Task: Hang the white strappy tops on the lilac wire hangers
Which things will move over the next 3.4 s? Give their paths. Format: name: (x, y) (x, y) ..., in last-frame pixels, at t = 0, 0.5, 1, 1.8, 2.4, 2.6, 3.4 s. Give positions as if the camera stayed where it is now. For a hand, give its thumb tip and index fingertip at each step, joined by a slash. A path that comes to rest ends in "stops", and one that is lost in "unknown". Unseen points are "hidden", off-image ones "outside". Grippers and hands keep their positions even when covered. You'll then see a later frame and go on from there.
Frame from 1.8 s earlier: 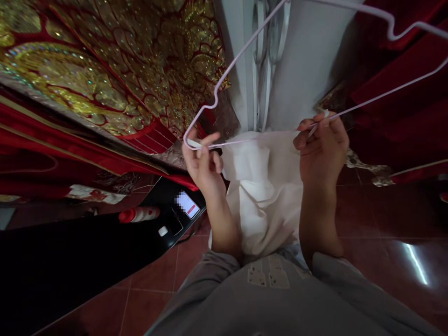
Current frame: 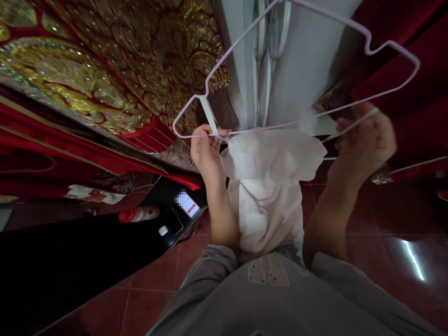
lilac wire hanger: (294, 71) (292, 72) (280, 75) (297, 77) stops
white strappy top: (267, 185) (274, 181) (271, 186) (262, 185) (258, 187) (260, 187) (262, 188)
left hand: (202, 125)/(209, 131) (196, 122)/(206, 131) (191, 121)/(204, 132) (212, 136)/(225, 135) (165, 136)/(202, 126) (108, 121)/(186, 99) (222, 133)/(235, 142)
right hand: (367, 121)/(365, 107) (414, 64)/(430, 45) (318, 97)/(338, 68) (309, 121)/(297, 130) (303, 127)/(294, 132) (302, 129)/(292, 132) (297, 135)/(296, 132)

